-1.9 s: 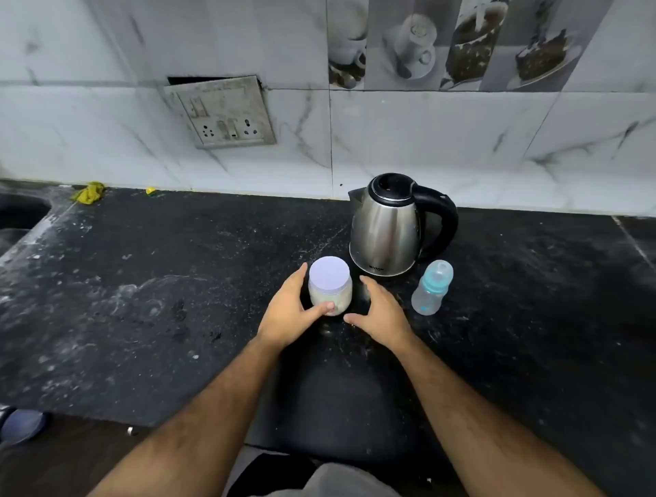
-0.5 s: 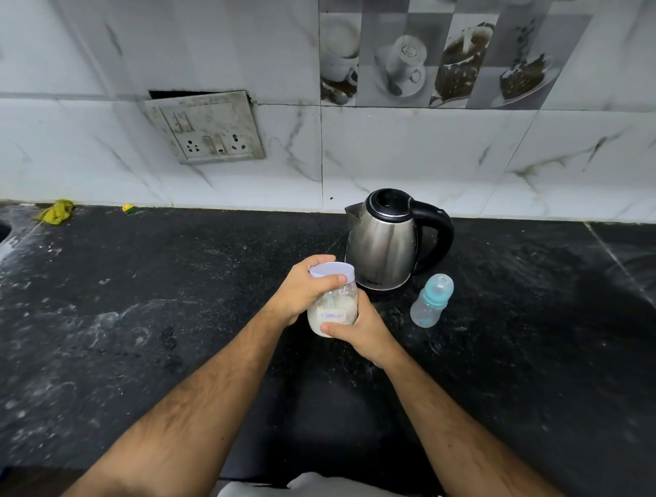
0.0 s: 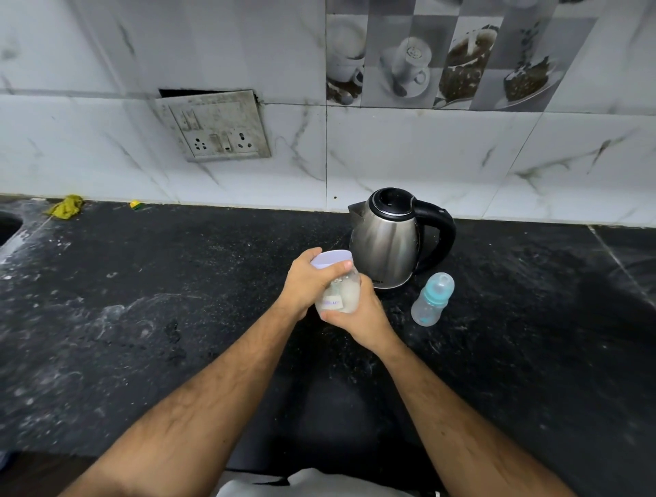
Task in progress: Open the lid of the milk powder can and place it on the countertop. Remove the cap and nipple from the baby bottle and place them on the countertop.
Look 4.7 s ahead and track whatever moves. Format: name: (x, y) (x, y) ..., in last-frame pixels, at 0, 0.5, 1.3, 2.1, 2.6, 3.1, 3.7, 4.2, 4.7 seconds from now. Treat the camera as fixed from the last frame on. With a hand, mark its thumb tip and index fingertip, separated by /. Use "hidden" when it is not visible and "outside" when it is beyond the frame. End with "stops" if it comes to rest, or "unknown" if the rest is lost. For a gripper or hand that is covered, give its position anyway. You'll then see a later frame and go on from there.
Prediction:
clear milk powder jar: (339, 291) (339, 300) (336, 305) (336, 307) (332, 309) (330, 313) stops
lavender jar lid: (332, 259) (334, 267) (332, 272) (280, 296) (274, 312) (269, 320) stops
small mint green scoop: hidden hidden hidden (334, 293) (329, 296) (327, 300) stops
left hand: (351, 264)/(326, 254) (343, 277)/(327, 249) (338, 286)/(333, 252) (272, 283)/(283, 295) (261, 303)/(259, 314) (251, 318)/(250, 324) (251, 320)/(252, 324) (341, 365)/(343, 361) (412, 310)/(406, 292)
right hand: (320, 316)/(346, 277) (328, 327)/(344, 284) (326, 332)/(345, 289) (325, 338)/(350, 297) (322, 341)/(345, 298) (319, 347)/(345, 302) (328, 350)/(367, 299) (405, 340)/(413, 345) (421, 322)/(440, 290)

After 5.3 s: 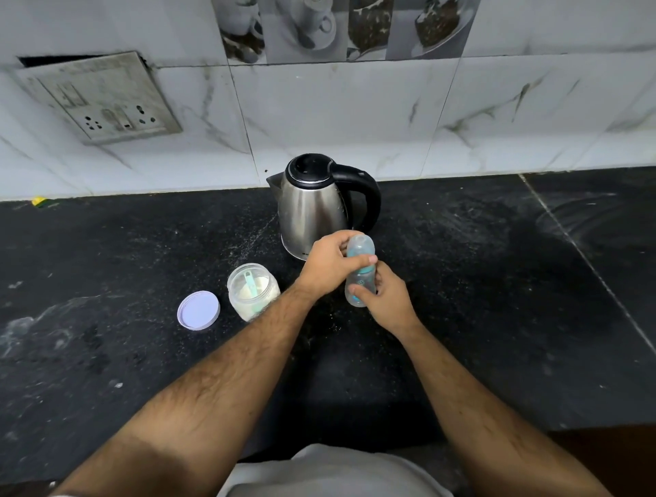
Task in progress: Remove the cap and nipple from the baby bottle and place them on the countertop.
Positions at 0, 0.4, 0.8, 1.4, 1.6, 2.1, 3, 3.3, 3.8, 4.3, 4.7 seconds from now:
clear baby bottle: (360, 288) (369, 290) (406, 298) (429, 307) (424, 306) (368, 311) (341, 303) (339, 300) (336, 306) (342, 312) (340, 317)
clear dome bottle cap: (361, 247) (347, 229) (353, 266) (380, 291) stops
bottle nipple with teal ring: (364, 268) (368, 262) (409, 271) (434, 280) (430, 280) (367, 281) (336, 272) (326, 271) (325, 272) (335, 278) (329, 280)
left hand: (375, 261)/(367, 242) (363, 232)/(354, 224) (366, 276)/(354, 254) (388, 306)/(375, 272) (382, 304)/(364, 263) (350, 286)/(350, 268) (342, 278)/(345, 271) (345, 272)/(338, 274) (342, 277)/(335, 274) (327, 283)/(337, 272) (344, 285)/(340, 265)
right hand: (352, 289)/(361, 267) (356, 291)/(370, 269) (392, 297)/(410, 277) (415, 306)/(435, 286) (410, 306)/(430, 285) (356, 312)/(369, 287) (330, 302)/(337, 292) (324, 303)/(334, 290) (322, 307)/(330, 295) (329, 309)/(338, 301) (328, 317)/(337, 309)

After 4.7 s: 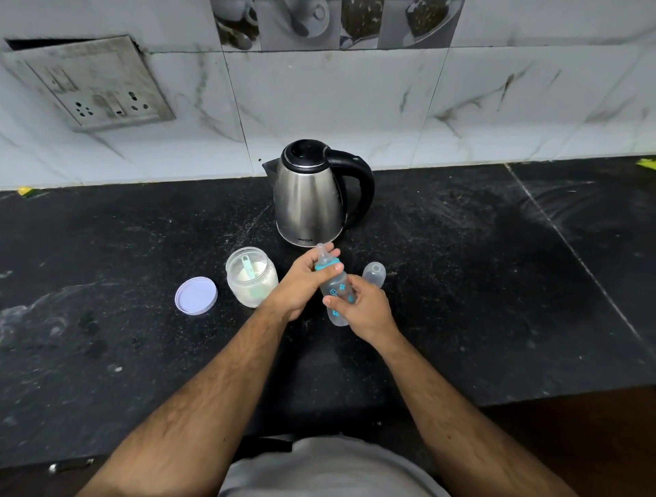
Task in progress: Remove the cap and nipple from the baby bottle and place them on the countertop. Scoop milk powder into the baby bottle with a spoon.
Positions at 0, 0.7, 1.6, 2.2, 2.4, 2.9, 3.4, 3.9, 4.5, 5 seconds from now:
clear baby bottle: (337, 297) (340, 300) (401, 282) (363, 287) (334, 292) (306, 294) (292, 299) stops
bottle nipple with teal ring: (326, 261) (318, 260) (348, 275) (341, 276) stops
left hand: (341, 266)/(336, 248) (331, 265)/(332, 264) (353, 289)/(346, 264) (322, 307)/(313, 285) (301, 317)/(294, 299) (258, 315)/(240, 304) (263, 301)/(222, 265) (263, 302)/(248, 255) (268, 302)/(259, 255) (265, 300)/(256, 253)
right hand: (325, 297)/(334, 289) (330, 307)/(342, 293) (386, 295)/(401, 276) (351, 298)/(364, 278) (325, 305)/(336, 286) (304, 308)/(311, 289) (304, 289)/(326, 269) (277, 250)/(274, 250) (280, 272)/(253, 260) (265, 262)/(257, 260)

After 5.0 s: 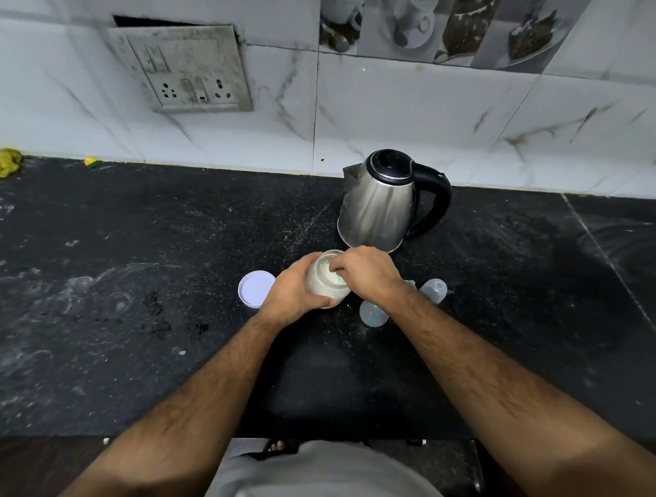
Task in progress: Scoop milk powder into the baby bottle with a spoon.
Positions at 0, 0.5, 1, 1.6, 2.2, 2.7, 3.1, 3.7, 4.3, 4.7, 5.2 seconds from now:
small mint green scoop: hidden (341, 268) (342, 275) (346, 277) (352, 262) (351, 260) (368, 256) (406, 285) (401, 295) (403, 296) (400, 300)
left hand: (336, 304)/(328, 257) (338, 306)/(334, 258) (336, 304)/(333, 257) (337, 306)/(335, 257) (335, 304)/(326, 256) (332, 306)/(321, 259) (324, 306)/(295, 268) (392, 328)/(379, 292) (388, 319)/(377, 286) stops
right hand: (336, 267)/(326, 263) (337, 267)/(330, 254) (342, 278)/(340, 279) (345, 281)/(342, 284) (358, 261)/(360, 262) (358, 259)/(360, 259) (376, 257)/(380, 259) (416, 286)/(416, 285) (410, 297)/(408, 292) (411, 299)/(409, 295) (409, 305)/(406, 300)

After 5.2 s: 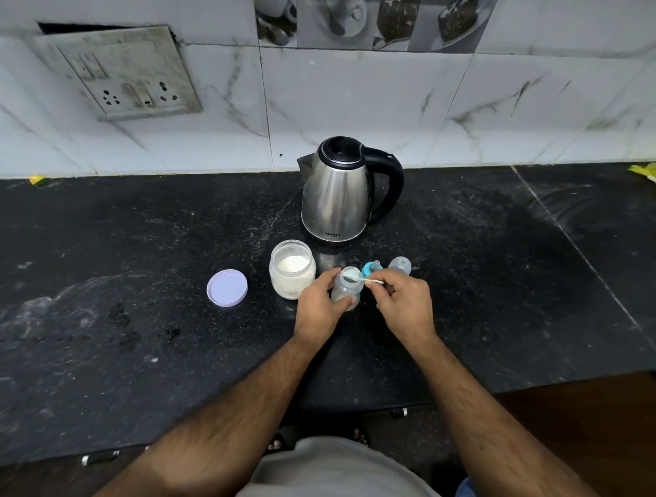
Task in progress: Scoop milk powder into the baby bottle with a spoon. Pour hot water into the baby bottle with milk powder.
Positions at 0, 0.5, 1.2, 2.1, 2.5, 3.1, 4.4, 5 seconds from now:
clear milk powder jar: (292, 271) (292, 271) (292, 271) (292, 271) (292, 271) (292, 269) (273, 266) (273, 266)
small mint green scoop: (363, 279) (364, 279) (353, 247) (295, 258) (298, 262) (298, 258) (280, 256) (280, 256)
left hand: (355, 300)/(343, 271) (356, 300)/(343, 270) (300, 311)/(288, 293) (284, 289)/(262, 262) (291, 292)/(270, 261) (301, 288)/(286, 250) (357, 310)/(330, 271) (358, 303)/(342, 277)
right hand: (371, 282)/(368, 277) (370, 281)/(368, 277) (366, 248)/(366, 245) (290, 263)/(293, 261) (294, 250)/(294, 257) (354, 237)/(354, 241) (378, 188)/(381, 177) (376, 193)/(377, 185)

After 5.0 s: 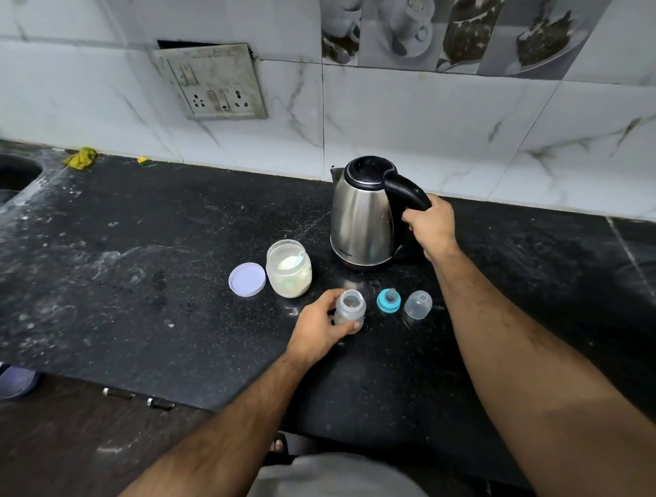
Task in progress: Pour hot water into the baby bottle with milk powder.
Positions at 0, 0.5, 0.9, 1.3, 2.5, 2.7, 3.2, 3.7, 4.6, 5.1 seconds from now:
clear baby bottle: (350, 310) (336, 320) (318, 337) (316, 335) (314, 327) (315, 325) stops
steel electric kettle: (365, 214) (376, 216) (383, 286) (375, 359) (383, 372) (386, 370) (393, 365) (397, 361) stops
left hand: (358, 327)/(350, 296) (345, 336)/(344, 305) (326, 353)/(328, 322) (324, 351)/(327, 317) (319, 345)/(325, 306) (320, 347)/(325, 306) (320, 344)/(327, 304) stops
right hand: (404, 218)/(406, 210) (430, 216)/(435, 210) (458, 285)/(467, 274) (457, 340)/(462, 331) (431, 323)/(434, 320) (429, 320)/(432, 316) (428, 313)/(429, 309) (427, 305)/(429, 299) (426, 297)/(424, 291) (425, 296)/(424, 291)

